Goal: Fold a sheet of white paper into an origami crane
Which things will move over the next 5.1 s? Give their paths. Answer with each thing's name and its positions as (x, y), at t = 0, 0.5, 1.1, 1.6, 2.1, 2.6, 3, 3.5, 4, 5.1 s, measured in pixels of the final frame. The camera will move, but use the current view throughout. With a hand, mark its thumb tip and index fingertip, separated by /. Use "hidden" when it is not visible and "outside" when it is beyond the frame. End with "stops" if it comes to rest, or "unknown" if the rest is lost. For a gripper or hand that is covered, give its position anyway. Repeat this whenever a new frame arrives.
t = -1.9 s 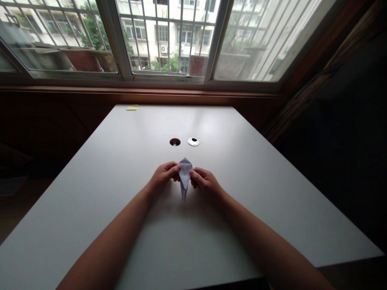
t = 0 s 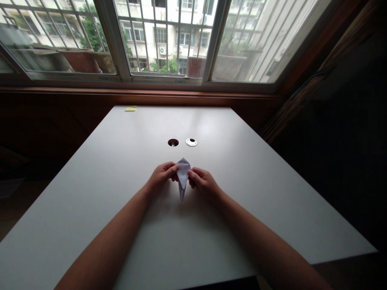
folded white origami paper: (183, 175) (182, 174) (183, 174) (184, 175) (188, 175) (187, 176) (188, 174) (192, 173) (191, 170) (186, 172)
left hand: (179, 166)/(179, 172) (179, 166)/(179, 172) (178, 166)/(179, 172) (180, 168)/(181, 173) (182, 174)/(181, 159) (182, 174)/(183, 170) (181, 176)/(183, 160) (187, 182)/(184, 164) (187, 179)/(192, 174) (183, 171)/(185, 168)
right hand: (189, 172)/(191, 181) (189, 172)/(191, 182) (194, 168)/(192, 163) (189, 176)/(186, 168) (193, 171)/(190, 166) (191, 172)/(189, 169) (193, 169)/(191, 165) (195, 165)/(195, 167) (195, 164)/(196, 166) (192, 173)/(194, 172)

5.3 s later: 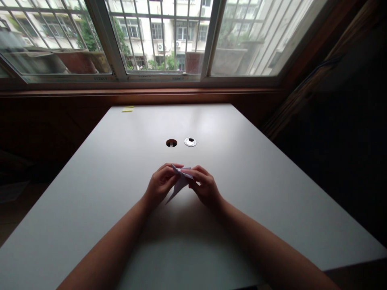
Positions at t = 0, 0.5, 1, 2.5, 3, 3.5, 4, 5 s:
folded white origami paper: (182, 179) (180, 178) (179, 180) (182, 187) (187, 184) (188, 182) (188, 182) (183, 176)
left hand: (179, 177)/(182, 172) (177, 175)/(179, 169) (176, 173)/(176, 173) (181, 177)/(177, 172) (176, 171)/(176, 175) (181, 178)/(179, 173) (180, 178)/(176, 169) (176, 173)/(173, 169)
right hand: (188, 180)/(183, 174) (189, 180)/(183, 172) (188, 183)/(182, 178) (184, 183)/(187, 177) (186, 181)/(190, 170) stops

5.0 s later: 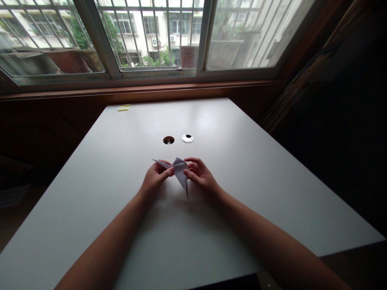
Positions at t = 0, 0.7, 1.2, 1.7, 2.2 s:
left hand: (173, 169)/(170, 165) (179, 178)/(183, 170) (180, 179)/(183, 168) (174, 170)/(174, 167) (171, 167)/(171, 162)
right hand: (186, 173)/(186, 162) (187, 171)/(186, 166) (187, 170)/(184, 167) (188, 168)/(184, 165) (182, 179)/(178, 170)

